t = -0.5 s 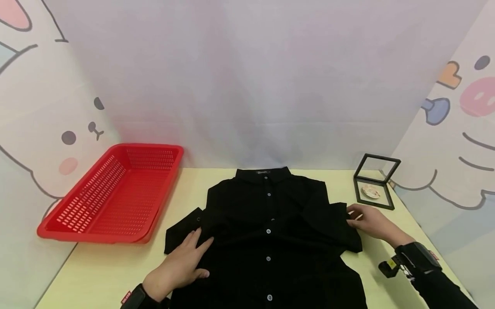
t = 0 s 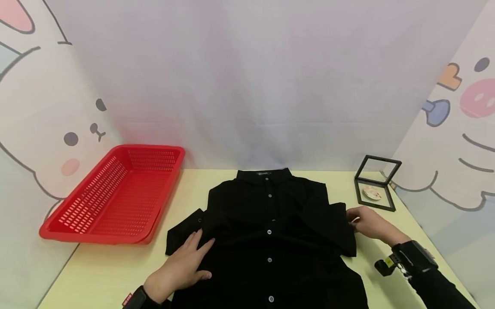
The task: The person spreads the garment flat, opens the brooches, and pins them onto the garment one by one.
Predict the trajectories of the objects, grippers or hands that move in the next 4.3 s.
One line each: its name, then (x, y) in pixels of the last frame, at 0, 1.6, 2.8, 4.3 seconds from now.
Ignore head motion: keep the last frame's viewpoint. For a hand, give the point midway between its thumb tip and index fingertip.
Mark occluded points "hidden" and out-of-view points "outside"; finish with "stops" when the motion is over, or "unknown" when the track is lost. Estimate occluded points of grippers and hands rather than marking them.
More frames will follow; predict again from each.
right hand: (350, 223) (407, 244) (341, 244) (337, 248)

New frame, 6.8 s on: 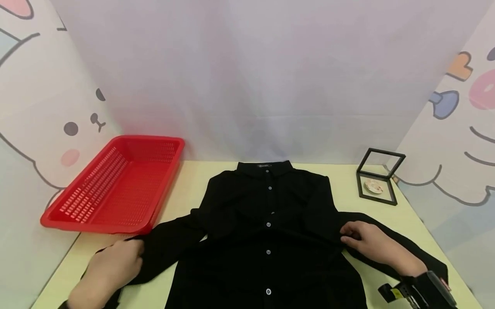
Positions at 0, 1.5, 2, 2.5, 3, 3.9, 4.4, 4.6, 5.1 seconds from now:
right hand: (341, 236) (313, 222) (306, 194) (290, 173) (291, 167) (288, 172) (290, 166) (290, 169) (287, 166)

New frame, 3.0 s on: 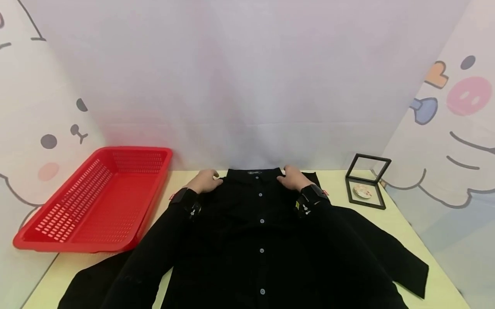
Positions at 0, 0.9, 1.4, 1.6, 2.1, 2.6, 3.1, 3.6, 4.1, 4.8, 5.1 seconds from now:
left hand: (224, 179) (230, 181) (230, 178) (230, 170) (230, 166) (228, 159) (230, 159) (237, 187) (236, 240) (215, 260) (216, 273)
right hand: (281, 174) (278, 179) (281, 173) (281, 175) (278, 173) (279, 166) (283, 169) (285, 181) (305, 218) (312, 224) (308, 255)

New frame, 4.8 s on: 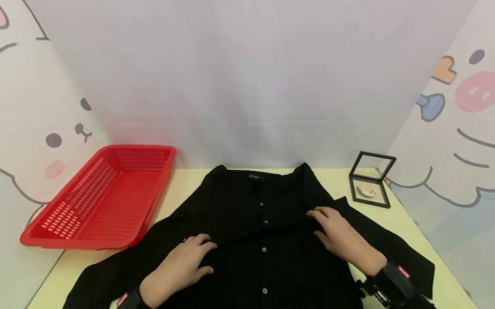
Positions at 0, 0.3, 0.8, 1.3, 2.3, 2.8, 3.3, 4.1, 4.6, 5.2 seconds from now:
left hand: (218, 258) (218, 271) (212, 279) (211, 288) (203, 215) (203, 227) (200, 228) (201, 206) (220, 195) (215, 203)
right hand: (315, 223) (310, 253) (312, 270) (310, 271) (311, 218) (314, 218) (326, 199) (321, 231) (312, 212) (309, 211)

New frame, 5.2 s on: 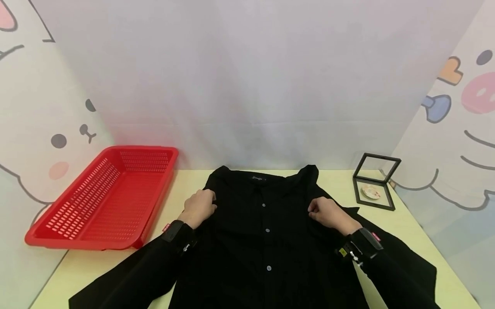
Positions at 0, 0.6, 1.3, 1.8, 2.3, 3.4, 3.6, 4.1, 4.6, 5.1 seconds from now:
black button-up shirt: (268, 253) (266, 259) (266, 260) (266, 261) (267, 261) (273, 266) stops
left hand: (218, 204) (215, 213) (217, 218) (217, 219) (216, 219) (217, 219) (219, 223) (223, 245) (209, 248) (213, 270)
right hand: (312, 213) (299, 225) (276, 273) (281, 274) (287, 280) (289, 239) (292, 241) (294, 242) (297, 244) (296, 265)

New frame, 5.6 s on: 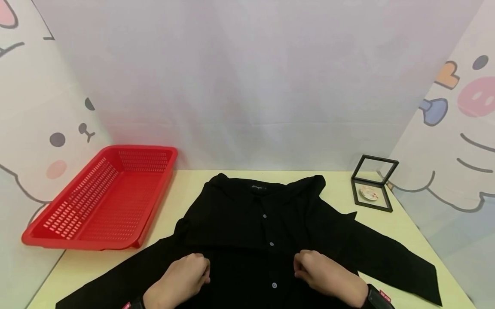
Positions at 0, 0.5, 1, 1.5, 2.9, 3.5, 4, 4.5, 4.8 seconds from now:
black button-up shirt: (273, 267) (274, 262) (273, 255) (272, 252) stops
left hand: (209, 278) (212, 265) (211, 251) (226, 266) (229, 228) (228, 228) unknown
right hand: (299, 274) (297, 258) (296, 248) (293, 260) (295, 226) (342, 232) (361, 243) (379, 256) (379, 256)

